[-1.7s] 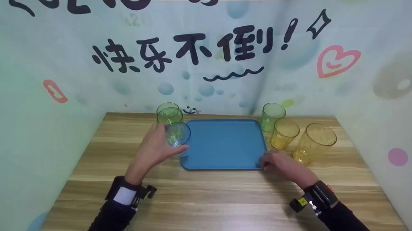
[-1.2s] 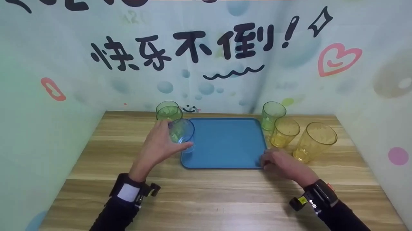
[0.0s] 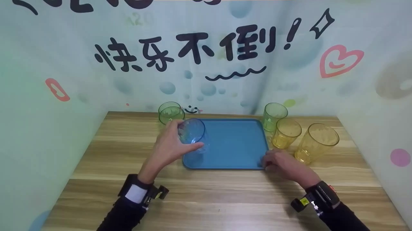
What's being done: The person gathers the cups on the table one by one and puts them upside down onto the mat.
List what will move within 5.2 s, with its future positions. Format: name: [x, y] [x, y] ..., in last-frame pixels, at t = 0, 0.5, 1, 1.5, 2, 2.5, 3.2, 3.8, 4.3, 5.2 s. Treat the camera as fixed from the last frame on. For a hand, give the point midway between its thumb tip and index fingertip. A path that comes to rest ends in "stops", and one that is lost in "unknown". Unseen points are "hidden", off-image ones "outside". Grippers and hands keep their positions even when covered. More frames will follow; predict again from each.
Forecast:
clear blue plastic cup: [194, 137] [197, 134] [201, 131] [202, 129] [200, 128] [200, 126] [206, 122] [214, 121] [222, 122] [227, 126]
left hand: [191, 128] [195, 126] [199, 124] [199, 122] [193, 121] [192, 119] [196, 116] [204, 116] [211, 118] [218, 122]
right hand: [264, 164] [265, 164] [265, 164] [265, 165] [263, 165] [256, 157] [248, 131] [242, 117] [238, 114] [237, 117]

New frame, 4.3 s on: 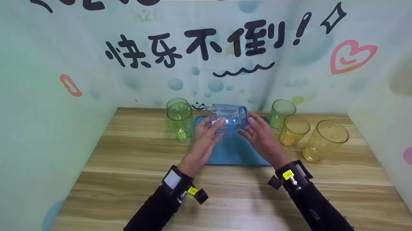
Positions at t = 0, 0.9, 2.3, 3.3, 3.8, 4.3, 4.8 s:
clear blue plastic cup: [229, 117] [234, 122] [238, 123] [236, 127] [237, 126] [241, 123] [244, 122]
left hand: [218, 114] [225, 118] [195, 143] [190, 147] stops

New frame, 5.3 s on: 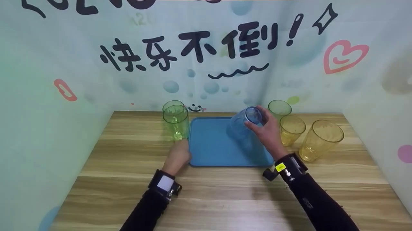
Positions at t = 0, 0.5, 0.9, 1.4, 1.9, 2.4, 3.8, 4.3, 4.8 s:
right hand: [250, 110] [251, 109] [251, 109] [253, 109] [253, 108] [254, 108] [259, 106] [252, 121] [250, 150]

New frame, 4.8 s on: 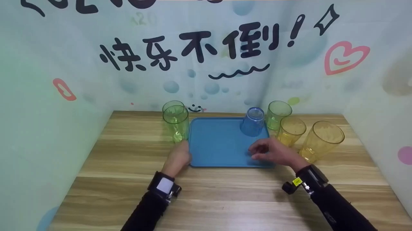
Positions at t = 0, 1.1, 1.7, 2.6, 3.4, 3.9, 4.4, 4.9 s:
left hand: [187, 151] [186, 150] [187, 150] [175, 126] [175, 115] stops
right hand: [250, 151] [254, 163] stops

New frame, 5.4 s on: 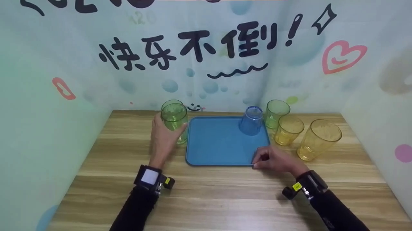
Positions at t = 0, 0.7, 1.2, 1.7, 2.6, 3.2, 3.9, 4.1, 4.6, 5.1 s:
tall green plastic cup: [176, 122] [176, 117] [178, 113] [184, 111] [190, 111] [197, 112] [198, 114] [198, 114] [198, 115] [201, 116]
left hand: [173, 113] [173, 106] [174, 104] [176, 102] [179, 102] [182, 104] [181, 105] [179, 107] [183, 107] [187, 108]

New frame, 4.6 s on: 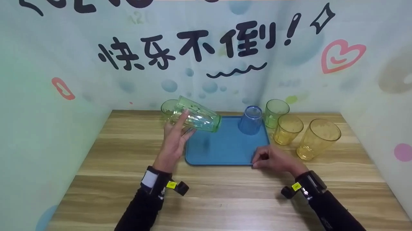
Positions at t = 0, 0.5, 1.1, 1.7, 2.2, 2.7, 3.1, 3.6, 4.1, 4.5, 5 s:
tall green plastic cup: [197, 115] [200, 116] [202, 115] [206, 117] [210, 117] [215, 115] [221, 116] [224, 118] [225, 120] [229, 118] [234, 119]
left hand: [182, 106] [186, 108] [188, 108] [193, 110] [196, 109] [200, 108] [205, 109] [211, 111] [209, 116] [217, 132] [193, 136]
right hand: [253, 161] [252, 161] [253, 161] [251, 158] [250, 144] [246, 122] [240, 117] [237, 117] [238, 117] [243, 115] [246, 114]

